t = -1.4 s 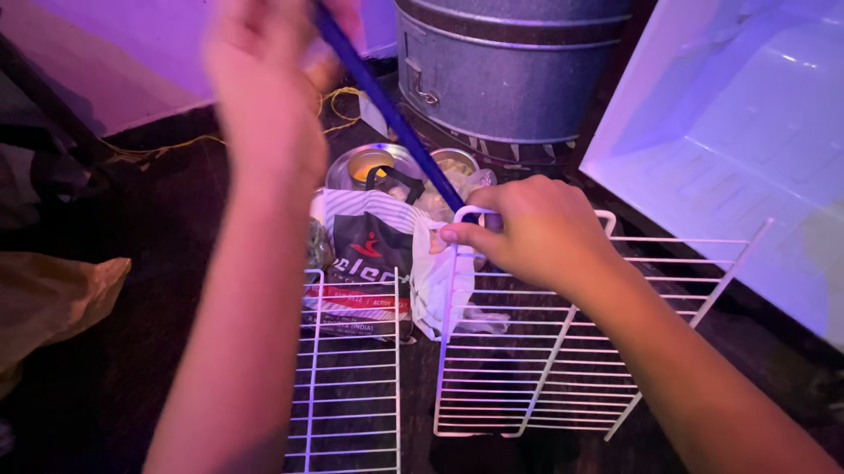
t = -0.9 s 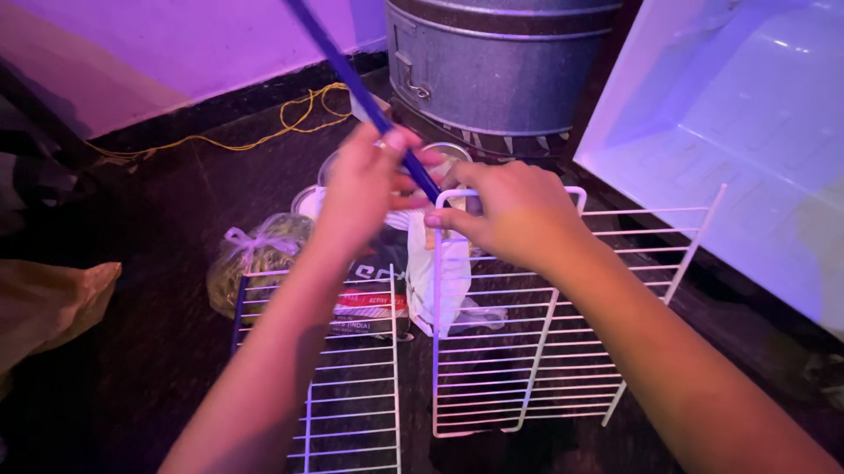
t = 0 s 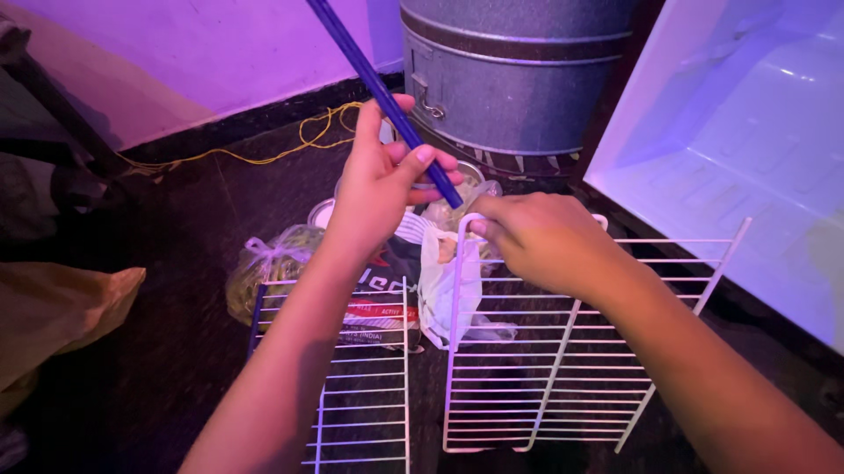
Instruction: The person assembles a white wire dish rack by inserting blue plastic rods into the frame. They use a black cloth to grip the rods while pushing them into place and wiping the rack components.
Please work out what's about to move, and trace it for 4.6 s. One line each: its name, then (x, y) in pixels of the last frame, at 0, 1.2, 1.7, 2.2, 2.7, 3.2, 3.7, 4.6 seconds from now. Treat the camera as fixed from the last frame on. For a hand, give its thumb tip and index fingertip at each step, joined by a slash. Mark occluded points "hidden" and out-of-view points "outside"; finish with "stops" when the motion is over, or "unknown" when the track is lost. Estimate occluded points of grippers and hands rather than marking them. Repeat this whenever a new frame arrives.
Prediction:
white wire fridge shelf: (564, 350) (570, 364) (573, 365) (574, 368) (565, 356) (553, 339) (550, 342) (545, 337)
blue plastic trim strip: (376, 90) (444, 107) (490, 124) (492, 163) (468, 188) (462, 164) (444, 263) (432, 309)
left hand: (428, 151)/(412, 104) (470, 199)/(467, 166) (485, 233)/(486, 193) (476, 320)/(474, 298) (477, 226)/(474, 184) (466, 175)/(468, 141) (447, 284)/(452, 261) (456, 256)/(464, 234)
right hand: (474, 229)/(481, 224) (499, 229)/(487, 220) (493, 224)/(496, 217) (501, 222)/(517, 198) (487, 221)/(487, 201) (469, 212)/(480, 199) (469, 218)/(479, 204) (452, 223)/(467, 209)

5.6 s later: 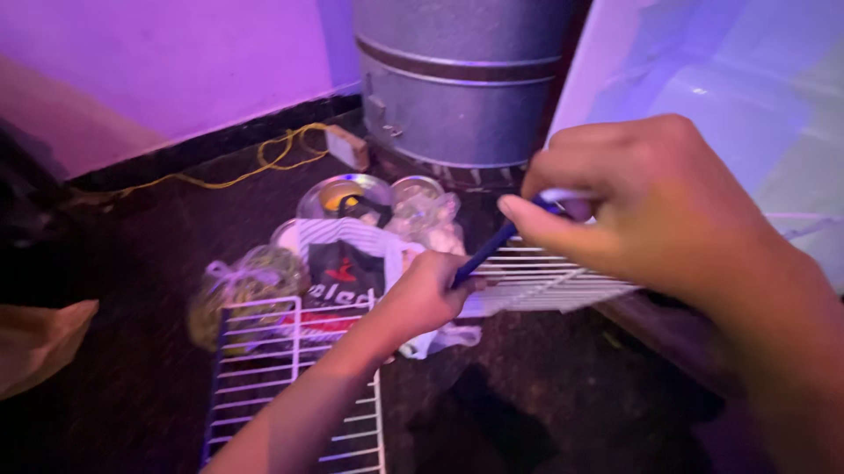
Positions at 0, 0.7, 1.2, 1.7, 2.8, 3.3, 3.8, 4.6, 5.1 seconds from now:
white wire fridge shelf: (567, 274) (657, 238) (667, 233) (686, 206) (677, 224) (685, 216) (657, 227) stops
blue plastic trim strip: (488, 248) (573, 216) (574, 234) (584, 243) (643, 247) (644, 243) (636, 257) stops
black cloth: (472, 421) hidden hidden hidden hidden hidden hidden (466, 442) (426, 415)
left hand: (478, 288)/(478, 279) (619, 251)/(628, 239) (598, 243)/(606, 221) (598, 239)/(597, 212) (613, 285)/(634, 238) (629, 280)/(647, 237) (547, 310)/(557, 266) (448, 425)/(434, 421) (346, 391)/(320, 371)
right hand: (510, 216)/(538, 203) (658, 305)/(647, 253) (620, 279)/(620, 253) (625, 257)/(629, 232) (680, 269)/(684, 253) (665, 265)/(663, 239) (565, 306)/(563, 295) (447, 419)/(449, 405) (432, 355)/(438, 363)

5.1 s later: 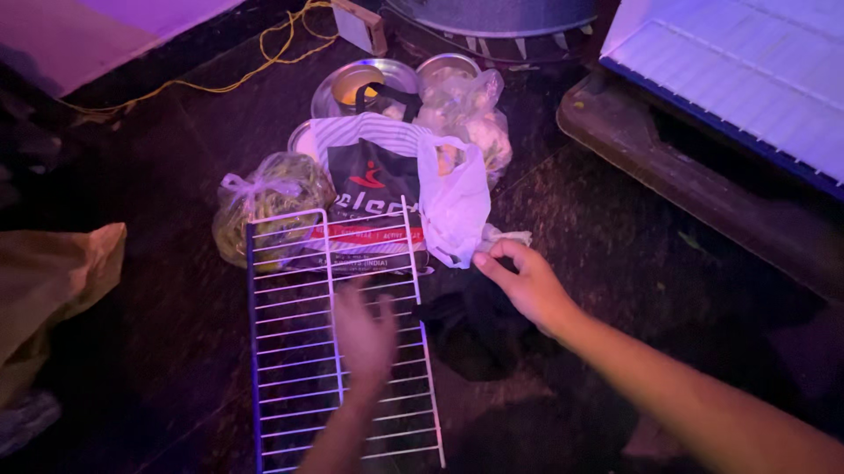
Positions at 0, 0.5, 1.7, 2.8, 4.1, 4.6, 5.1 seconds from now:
white wire fridge shelf: (336, 342) (348, 335) (548, 259) (573, 239) (486, 235) (526, 244) (517, 248)
blue plastic trim strip: (253, 355) (256, 339) (586, 221) (581, 195) (473, 191) (515, 213) (444, 147)
black cloth: (472, 323) (466, 308) (673, 308) (549, 260) (631, 272) (477, 350) (477, 350)
left hand: (387, 298)/(359, 279) (267, 324)/(254, 319) (502, 260)/(486, 242) (483, 235)/(463, 221) (407, 248)/(393, 243) (396, 272)/(388, 263) (510, 153)/(502, 98)
right hand: (478, 263)/(485, 270) (483, 249)/(469, 251) (625, 236)/(609, 204) (535, 222)/(530, 198) (660, 210)/(638, 199) (745, 87)/(697, 138) (380, 42)/(495, 57)

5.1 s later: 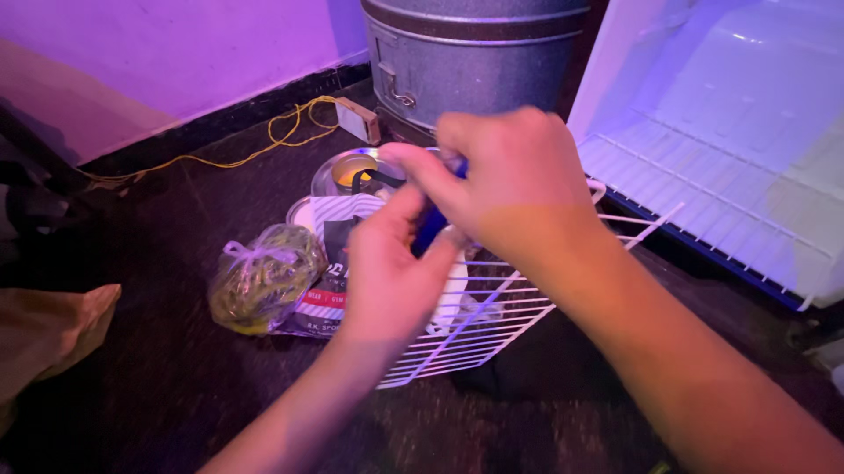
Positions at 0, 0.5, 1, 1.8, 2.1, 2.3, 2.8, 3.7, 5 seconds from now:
white wire fridge shelf: (481, 303) (492, 314) (471, 329) (467, 326) (468, 324) (472, 329) stops
blue plastic trim strip: (430, 226) (379, 290) (366, 311) (365, 300) (373, 310) (375, 312) (369, 303) stops
left hand: (474, 231)/(468, 193) (388, 255)/(372, 216) (356, 258)/(355, 224) (345, 224)/(358, 212) (351, 209)/(369, 207) (350, 203)/(370, 204) (361, 228)/(372, 225) (356, 219)/(366, 205) (361, 247)/(365, 236)
right hand: (388, 156)/(463, 168) (373, 231)/(374, 213) (353, 251)/(361, 235) (349, 224)/(356, 211) (355, 216)/(368, 204) (359, 210)/(373, 199) (365, 226)/(381, 216) (362, 223)/(382, 214) (368, 241)/(387, 236)

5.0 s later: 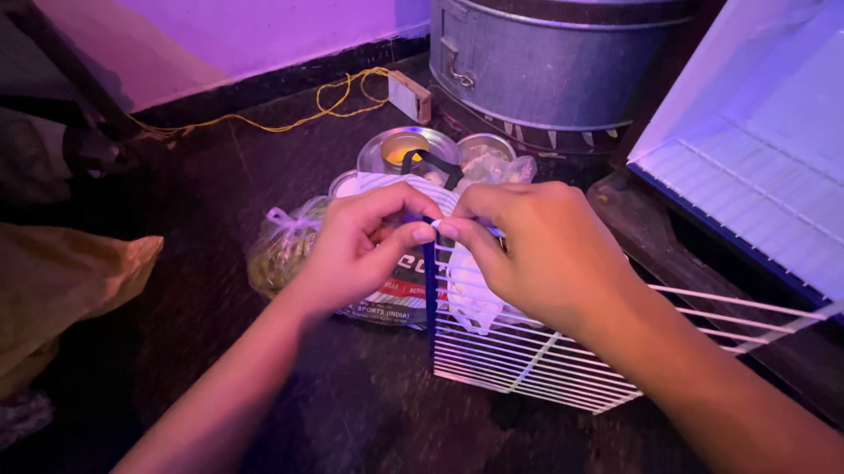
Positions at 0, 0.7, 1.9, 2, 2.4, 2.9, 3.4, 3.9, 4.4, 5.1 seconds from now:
white wire fridge shelf: (551, 340) (547, 339) (560, 346) (561, 347) (564, 344) (585, 327) (581, 329) (583, 327) (610, 332) (524, 302)
blue plastic trim strip: (430, 296) (433, 304) (445, 253) (440, 222) (433, 211) (457, 161) (453, 113) (426, 31) (302, 73) (416, 173)
left hand: (429, 232)/(434, 220) (434, 220)/(450, 222) (449, 170)/(458, 187) (444, 135)/(462, 161) (427, 16)/(458, 66) (482, 165)/(481, 146) (467, 187)/(472, 156) outside outside/(264, 8) (424, 187)/(427, 187)
right hand: (446, 228)/(465, 224) (456, 232)/(474, 225) (475, 232)/(470, 222) (477, 231)/(472, 219) (461, 237)/(461, 225) (476, 210)/(480, 204) (473, 198)/(479, 198) (477, 211)/(471, 199) (535, 188)/(535, 176) (611, 135)/(595, 150)

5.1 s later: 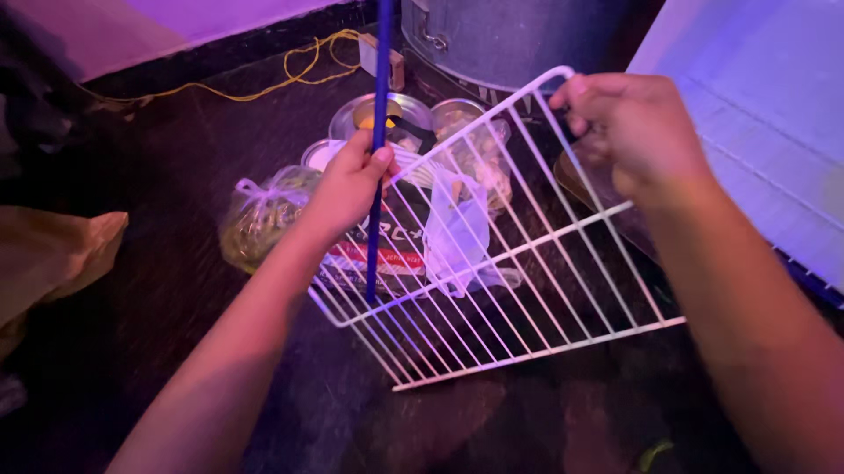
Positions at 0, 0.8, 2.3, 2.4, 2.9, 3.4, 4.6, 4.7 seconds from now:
white wire fridge shelf: (488, 257) (454, 272) (437, 287) stops
blue plastic trim strip: (380, 132) (415, 184) (427, 317) (447, 302) (497, 261) (456, 168) (536, 223) (491, 219)
black cloth: (503, 343) (503, 343) (570, 339) (601, 321) (476, 294) (426, 198) (496, 244) (471, 248)
left hand: (388, 147)/(393, 148) (421, 194)/(426, 200) (443, 331)/(436, 310) (447, 297)/(448, 292) (488, 303)/(491, 294) (450, 233)/(458, 236) outside outside
right hand: (575, 81)/(559, 98) (540, 177)/(534, 183) (613, 291)/(604, 305) (639, 258)/(619, 268) (502, 288)/(501, 268) (457, 148)/(445, 152) (497, 61)/(457, 72) (449, 121)/(426, 135)

